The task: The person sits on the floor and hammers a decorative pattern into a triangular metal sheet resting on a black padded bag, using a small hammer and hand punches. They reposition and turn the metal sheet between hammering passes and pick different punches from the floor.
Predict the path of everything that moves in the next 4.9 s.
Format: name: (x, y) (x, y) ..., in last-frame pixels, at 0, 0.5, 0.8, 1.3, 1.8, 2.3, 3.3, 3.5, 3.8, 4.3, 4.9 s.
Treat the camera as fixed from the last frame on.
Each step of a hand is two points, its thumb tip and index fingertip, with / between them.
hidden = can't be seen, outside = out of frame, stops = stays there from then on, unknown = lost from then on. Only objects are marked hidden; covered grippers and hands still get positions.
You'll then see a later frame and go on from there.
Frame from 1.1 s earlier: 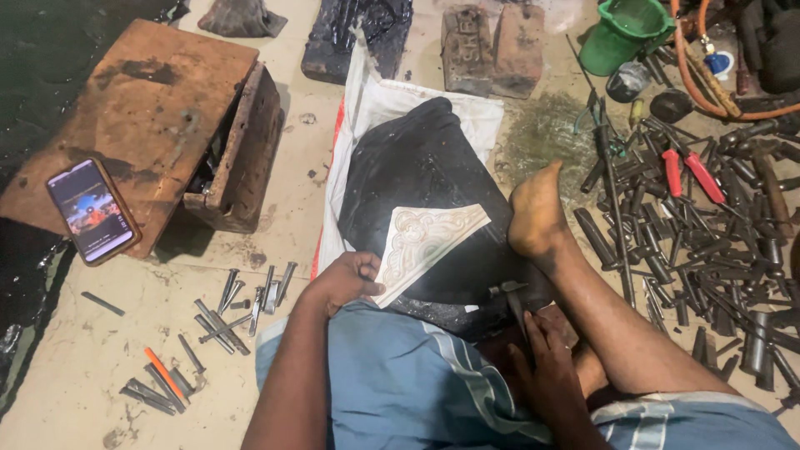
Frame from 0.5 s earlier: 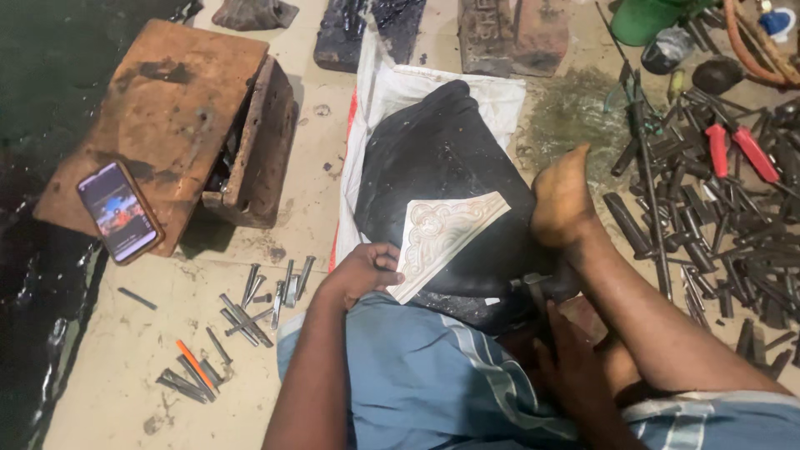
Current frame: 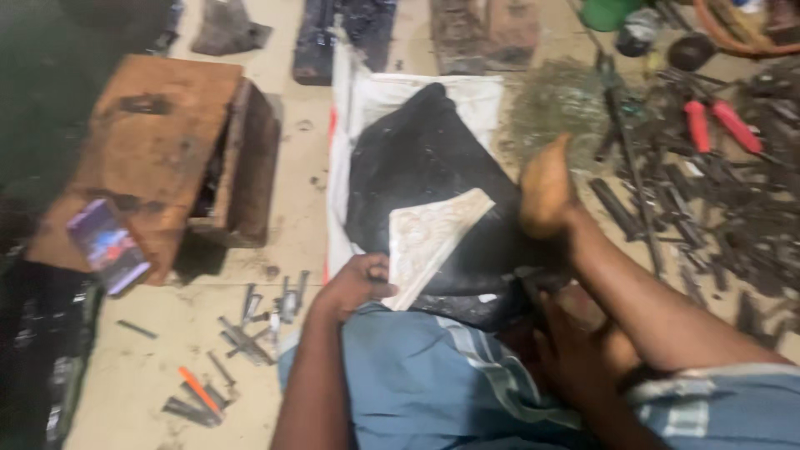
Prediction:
triangular embossed metal sheet: (426, 238) (428, 238) (428, 239) (443, 238) (412, 313) (399, 305) (396, 306) (393, 302) (466, 174) (452, 198) (452, 189)
left hand: (395, 295)/(396, 278) (398, 298)/(398, 280) (397, 297)/(397, 281) (398, 281)/(407, 258) (377, 273)/(397, 264) (386, 255)/(397, 247) (386, 258)/(395, 250) (379, 260)/(388, 241) (361, 240)/(347, 210) (391, 244)/(382, 217) (441, 233)/(437, 203)
right hand: (522, 186)/(537, 170) (537, 189)/(545, 170) (524, 223)/(524, 184) (530, 298)/(561, 254) (459, 352)/(445, 315) (441, 342)/(434, 307) (446, 344)/(437, 314) (439, 343)/(430, 308) (511, 191)/(507, 165) (493, 230)/(489, 202) (499, 249)/(479, 223)

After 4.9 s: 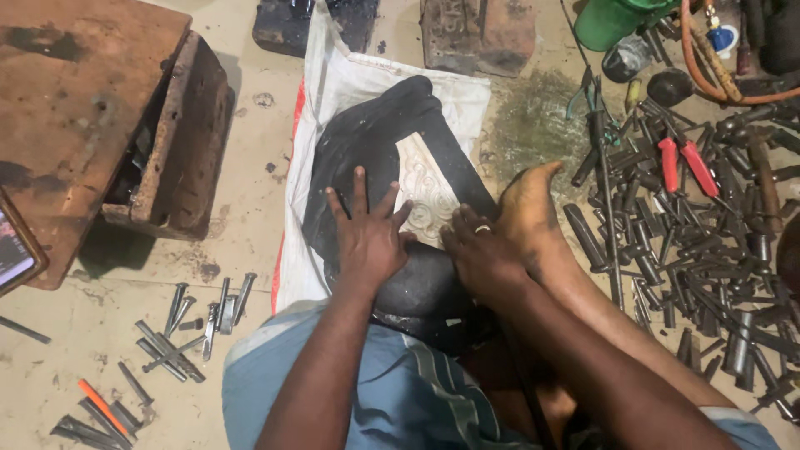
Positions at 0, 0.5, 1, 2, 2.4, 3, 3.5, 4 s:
triangular embossed metal sheet: (426, 195) (427, 201) (477, 137) (427, 191) stops
small dark-handled hammer: (510, 335) (510, 335) (510, 335) (510, 335) (510, 335) (504, 324) (494, 311) (482, 286)
left hand: (409, 240)/(408, 207) (385, 213)/(377, 176) (353, 196)/(338, 174) (427, 236)/(416, 204) (427, 231)/(413, 209) (409, 364)/(402, 314) (393, 436)/(391, 431) (350, 273)/(348, 269)
right hand: (466, 262)/(448, 232) (458, 273)/(442, 226) (522, 170)/(505, 155) (477, 261)/(459, 244) (476, 282)/(455, 245) (512, 406)/(521, 361) (510, 387)/(512, 352) (484, 155)/(501, 149)

